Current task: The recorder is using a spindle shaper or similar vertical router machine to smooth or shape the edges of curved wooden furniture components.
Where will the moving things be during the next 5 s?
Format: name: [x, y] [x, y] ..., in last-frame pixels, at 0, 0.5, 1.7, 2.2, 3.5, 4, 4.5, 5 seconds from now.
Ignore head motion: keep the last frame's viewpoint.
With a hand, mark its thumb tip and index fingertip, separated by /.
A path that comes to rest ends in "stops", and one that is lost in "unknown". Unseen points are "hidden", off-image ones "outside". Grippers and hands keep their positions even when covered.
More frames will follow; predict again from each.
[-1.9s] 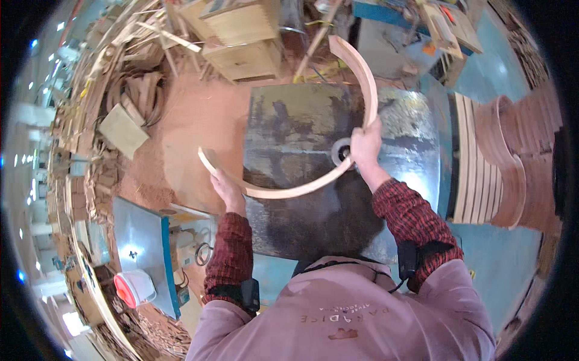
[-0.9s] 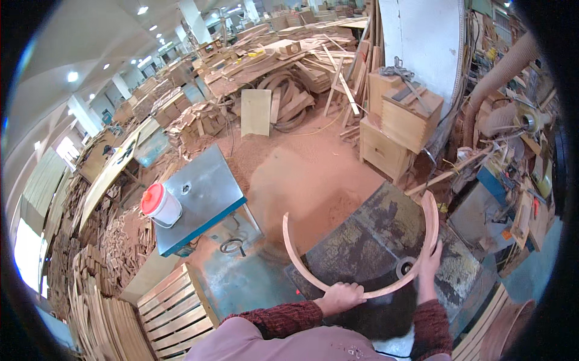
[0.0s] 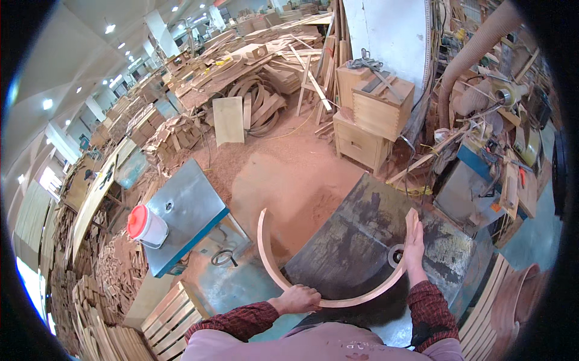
curved wooden arc piece: [335, 303] [316, 309] [318, 310] [243, 213] [451, 333] [460, 317] stops
left hand: [319, 308]/[313, 302] [325, 315]/[320, 312] [307, 315]/[301, 307] [204, 245]/[219, 220] [435, 284]/[447, 270] [441, 269]/[444, 261] [437, 270]/[440, 263] [429, 268]/[432, 259]
right hand: [412, 235]/[420, 222] [403, 261]/[417, 239] [395, 273]/[402, 255] [336, 293]/[370, 261] outside outside outside outside

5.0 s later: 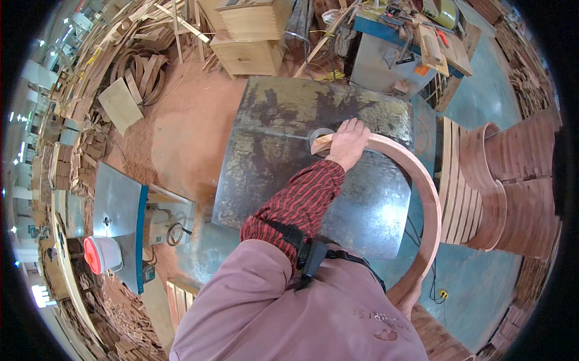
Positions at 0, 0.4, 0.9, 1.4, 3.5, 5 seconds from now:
curved wooden arc piece: [425, 185] [412, 178] [395, 168] [367, 154] [292, 140] [208, 107]
left hand: [365, 143]/[364, 132] [342, 142]/[340, 133] [312, 147]/[308, 139] [275, 157]/[269, 151] [218, 198]/[215, 197] [178, 188]/[178, 190]
right hand: [422, 279]/[413, 272] [424, 269]/[414, 261] [423, 254]/[413, 252] [417, 230]/[411, 231] [397, 197]/[400, 188] [313, 97]/[315, 91]

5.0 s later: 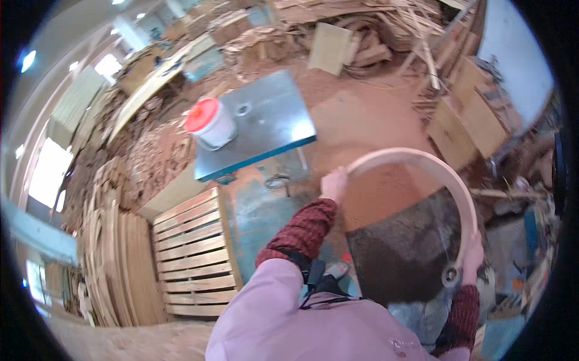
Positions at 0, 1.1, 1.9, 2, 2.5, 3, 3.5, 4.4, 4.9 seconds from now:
curved wooden arc piece: [430, 162] [437, 205] [554, 167] hidden hidden outside outside outside [442, 360]
left hand: [345, 176]/[342, 176] [305, 179]/[300, 177] [405, 205]/[400, 207] [434, 240]/[430, 241] [448, 321]/[430, 326] [433, 336]/[443, 332] [464, 311]/[472, 305] [468, 300]/[470, 298] [463, 295]/[467, 290]
right hand: [475, 239]/[478, 235] [465, 265]/[470, 243] [467, 319]/[487, 307] [465, 299]/[475, 286] [456, 339]/[458, 317] outside outside outside outside

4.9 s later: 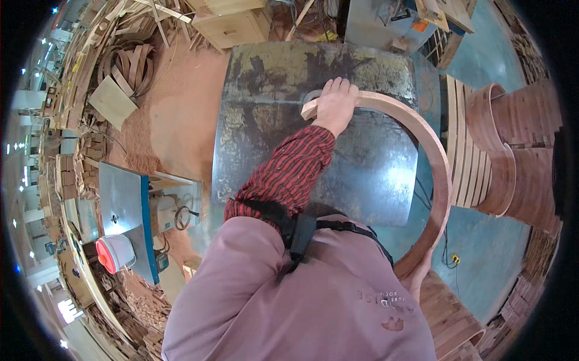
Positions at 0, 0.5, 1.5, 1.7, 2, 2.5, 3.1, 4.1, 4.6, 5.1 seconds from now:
curved wooden arc piece: [434, 152] [416, 140] [368, 121] [353, 112] [329, 106] [313, 101] [331, 108] [268, 94] [225, 76] [183, 87]
left hand: [356, 99]/[351, 92] [323, 106]/[318, 97] [257, 129]/[250, 128] [244, 138]/[237, 133] [229, 147]/[221, 146] [214, 156]/[206, 157] [242, 125]/[232, 124] [194, 152]/[186, 158] [176, 143]/[171, 151] [154, 167]/[152, 173]
right hand: [431, 251]/[420, 245] [429, 241]/[421, 232] [420, 206]/[414, 204] [415, 193]/[411, 195] [408, 178]/[406, 177] [391, 158]/[391, 155] [400, 197]/[404, 186] [356, 137]/[361, 125] [307, 88]/[310, 76] [271, 72]/[274, 75]

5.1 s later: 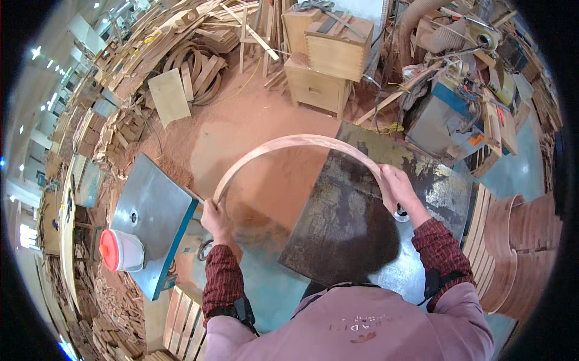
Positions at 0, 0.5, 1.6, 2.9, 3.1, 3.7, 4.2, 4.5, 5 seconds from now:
curved wooden arc piece: [294, 141] [304, 200] [458, 241] [505, 329] hidden outside outside outside outside
left hand: [221, 200]/[216, 204] [213, 213]/[207, 206] [425, 305]/[435, 277] [479, 356]/[479, 342] outside outside outside unknown
right hand: [383, 169]/[379, 169] [362, 194]/[362, 208] [438, 310]/[435, 299] [449, 356]/[455, 349] outside unknown

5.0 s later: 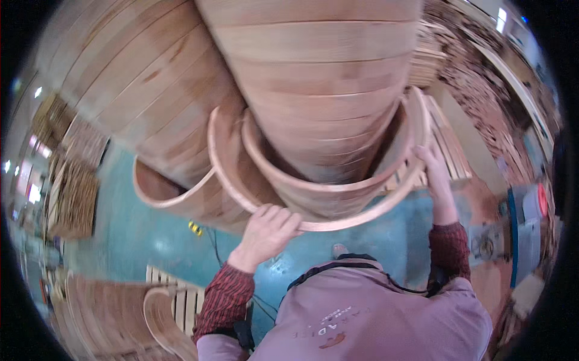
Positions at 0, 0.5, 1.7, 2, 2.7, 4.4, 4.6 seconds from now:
curved wooden arc piece: [330, 226] [341, 194] [333, 181] [333, 184] [335, 186] [329, 159] [329, 159]
left hand: [299, 234]/[297, 221] [311, 195]/[315, 180] [268, 146]/[245, 141] [269, 146]/[260, 144] [269, 150]/[260, 147] [280, 322]/[279, 322] [280, 330]/[280, 331]
right hand: [420, 149]/[419, 138] [416, 127]/[414, 120] [416, 121]/[415, 125] [416, 125]/[415, 125] [416, 122]/[415, 125] [363, 270]/[367, 271] [358, 254]/[362, 254]

